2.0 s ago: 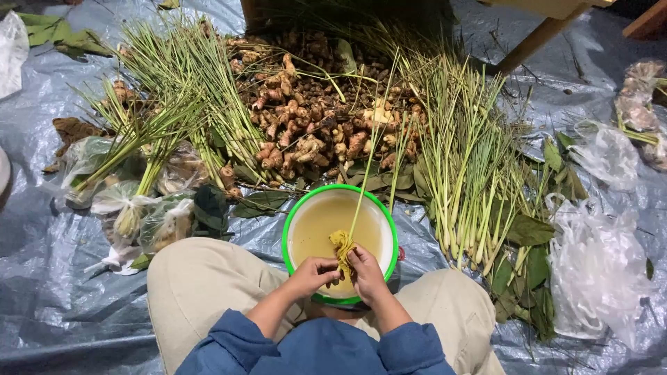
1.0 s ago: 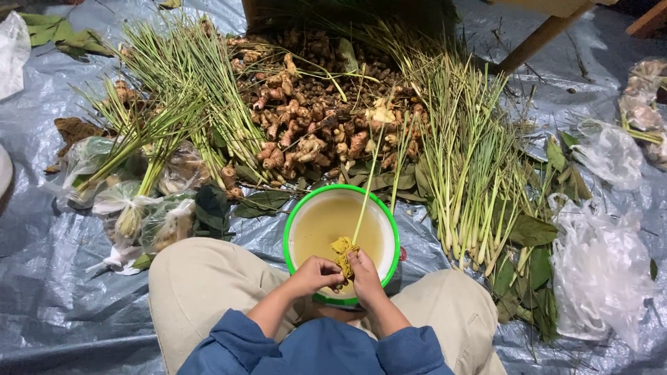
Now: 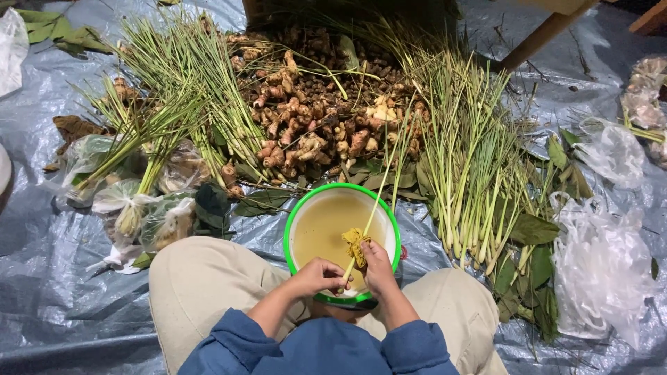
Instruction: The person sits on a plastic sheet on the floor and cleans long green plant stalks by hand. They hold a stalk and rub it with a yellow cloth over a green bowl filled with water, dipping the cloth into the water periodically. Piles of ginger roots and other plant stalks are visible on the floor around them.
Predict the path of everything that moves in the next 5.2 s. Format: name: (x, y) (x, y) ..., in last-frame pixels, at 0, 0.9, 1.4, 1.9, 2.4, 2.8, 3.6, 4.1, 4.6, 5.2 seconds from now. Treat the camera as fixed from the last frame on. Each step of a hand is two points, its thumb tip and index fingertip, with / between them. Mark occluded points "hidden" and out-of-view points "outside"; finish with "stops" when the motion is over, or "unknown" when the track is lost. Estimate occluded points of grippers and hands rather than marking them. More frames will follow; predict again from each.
long green lemongrass stalk: (369, 221) (370, 226) (357, 221) (359, 224) (365, 228) (370, 229) (376, 232) (376, 235) (371, 232) (364, 229)
yellow cloth: (355, 245) (357, 243) (341, 250) (343, 252) (351, 249) (358, 245) (369, 239) (370, 238) (361, 241) (349, 247)
left hand: (344, 283)/(346, 278) (344, 277)/(346, 278) (335, 267)/(335, 269) (339, 272)/(337, 276) (341, 275)/(340, 282) (342, 277)/(341, 284) (342, 282)/(339, 287) (342, 282)/(338, 289) (341, 282)/(338, 287) (337, 275)/(337, 280)
right hand: (365, 241)/(361, 247) (364, 240)/(362, 244) (344, 248)/(342, 251) (348, 250)/(346, 254) (357, 246)/(354, 251) (364, 242)/(362, 248) (375, 236)/(372, 240) (377, 236)/(373, 239) (369, 239)/(365, 242) (357, 244)/(355, 250)

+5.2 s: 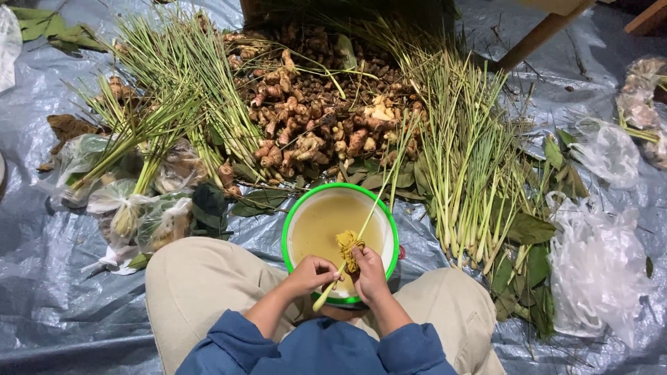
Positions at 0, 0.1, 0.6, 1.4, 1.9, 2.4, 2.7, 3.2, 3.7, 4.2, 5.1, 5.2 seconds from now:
long green lemongrass stalk: (363, 230) (363, 228) (359, 226) (367, 235) (369, 239) (371, 242) (374, 244) (374, 245) (365, 241) (358, 232) (359, 237) (359, 238)
yellow cloth: (348, 248) (347, 248) (345, 253) (357, 250) (363, 247) (368, 243) (373, 241) (376, 239) (360, 241) (343, 251) (346, 257) (347, 256)
left hand: (336, 276)/(336, 281) (336, 274)/(336, 279) (336, 278)/(335, 280) (338, 286)/(334, 287) (339, 291)/(333, 291) (336, 291)/(332, 295) (335, 292)/(334, 296) (334, 289)/(336, 296) (334, 281)/(338, 292) (332, 271)/(336, 280) (338, 280)/(339, 289) (339, 280)/(340, 290)
right hand: (356, 245)/(354, 251) (354, 246)/(352, 251) (347, 252)/(348, 259) (358, 246)/(358, 252) (366, 243)/(367, 249) (374, 240)/(373, 245) (377, 238)/(376, 243) (381, 236)/(379, 241) (367, 237)/(365, 246) (347, 249)/(346, 254) (350, 255)/(349, 261) (352, 253)/(351, 259)

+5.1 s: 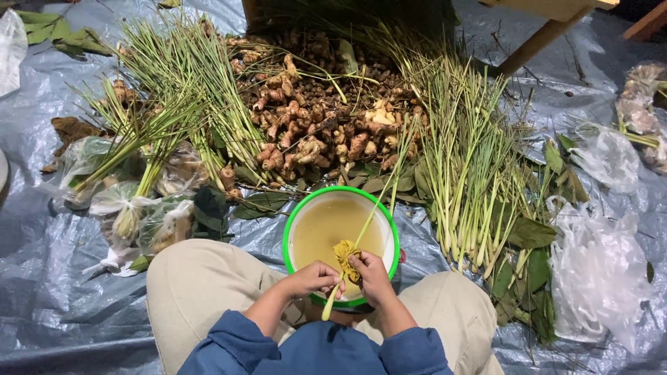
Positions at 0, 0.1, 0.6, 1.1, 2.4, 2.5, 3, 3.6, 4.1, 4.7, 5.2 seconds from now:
long green lemongrass stalk: (360, 237) (360, 238) (365, 241) (368, 244) (376, 247) (376, 247) (373, 235) (361, 227) (358, 224) (364, 231) (367, 236)
yellow cloth: (347, 257) (348, 256) (355, 252) (363, 249) (378, 242) (377, 241) (363, 243) (342, 252) (338, 257) (349, 254) (357, 250)
left hand: (339, 280)/(340, 289) (340, 280)/(341, 290) (338, 283)/(340, 295) (337, 286)/(339, 298) (336, 295)/(338, 300) (337, 296)/(337, 300) (337, 285)/(334, 287) (334, 273)/(332, 277) (333, 274)/(331, 276) (338, 284)/(334, 286) (339, 287)/(335, 288)
right hand: (351, 255)/(350, 261) (353, 253)/(352, 259) (359, 247)/(360, 256) (367, 248)/(363, 249) (384, 242)/(379, 243) (384, 241)/(379, 242) (372, 238)/(368, 246) (348, 250)/(346, 256) (342, 259)/(339, 260) (353, 254)/(349, 255) (361, 247)/(360, 253)

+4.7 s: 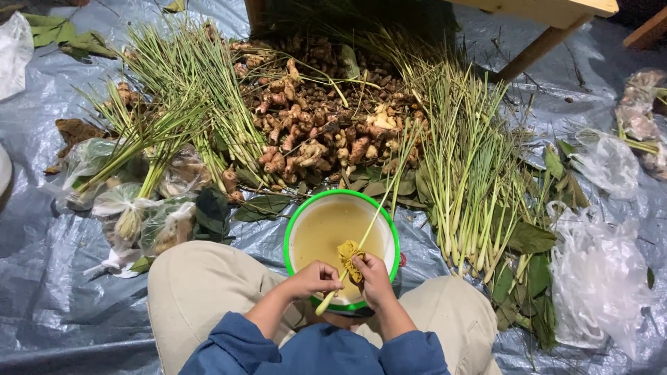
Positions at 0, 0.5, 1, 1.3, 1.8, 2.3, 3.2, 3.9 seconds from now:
long green lemongrass stalk: (366, 235) (368, 241) (371, 245) (374, 247) (378, 249) (379, 251) (361, 239) (363, 235)
yellow cloth: (350, 258) (358, 255) (364, 252) (368, 250) (377, 248) (384, 245) (350, 253) (344, 261)
left hand: (339, 288)/(336, 291) (340, 292)/(337, 292) (341, 295)/(336, 296) (340, 296)/(336, 297) (340, 300)/(335, 301) (341, 303)/(338, 305) (336, 283)/(339, 291) (337, 279)/(335, 287)
right hand: (355, 258)/(351, 260) (363, 252)/(361, 258) (369, 248)/(369, 253) (374, 246)/(373, 251) (382, 243)/(379, 247) (390, 242)/(386, 245) (358, 254)/(352, 258) (347, 264)/(345, 266)

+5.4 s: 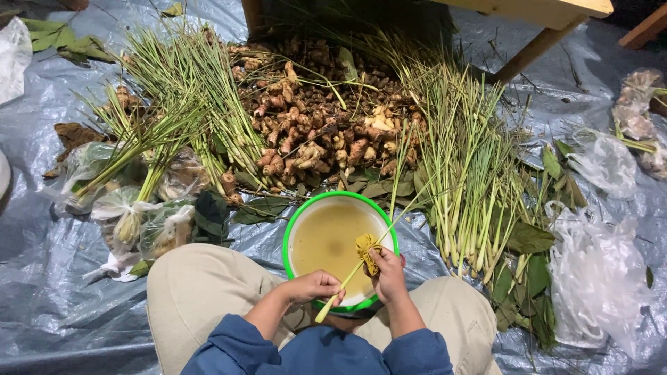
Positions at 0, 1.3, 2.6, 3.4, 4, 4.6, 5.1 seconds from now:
long green lemongrass stalk: (373, 248) (380, 249) (355, 234) (366, 242) (359, 253) (344, 257) (348, 265)
yellow cloth: (368, 251) (381, 243) (337, 267) (355, 256) (355, 253) (339, 264) (351, 257)
left hand: (339, 291)/(340, 301) (337, 304)/(331, 305) (334, 284)/(327, 284) (336, 294)/(331, 294) (337, 291)/(335, 296) (331, 283)/(331, 284) (333, 288)/(333, 291)
right hand: (373, 251)/(368, 251) (393, 242)/(383, 244) (341, 266)/(337, 269) (360, 251)/(361, 259) (361, 250)/(360, 257) (344, 263)/(338, 264) (358, 256)/(352, 258)

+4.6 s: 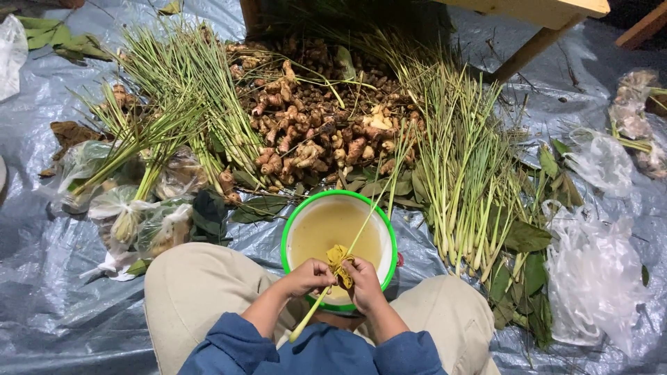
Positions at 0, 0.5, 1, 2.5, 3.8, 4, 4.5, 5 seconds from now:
long green lemongrass stalk: (345, 256) (349, 265) (349, 268) (347, 274) stops
yellow cloth: (340, 264) (352, 256) (358, 254) (360, 253) (374, 248) (375, 248) (378, 246) (383, 244)
left hand: (332, 282)/(332, 284) (334, 288)/(333, 291) (336, 292)/(331, 294) (336, 289)/(335, 294) stops
right hand: (344, 263)/(339, 264) (358, 256)/(352, 257) (363, 250)/(362, 256) (365, 248)/(365, 254) (380, 243)/(378, 249) (380, 243)/(378, 249) (384, 242)/(381, 246) (389, 240)/(385, 242)

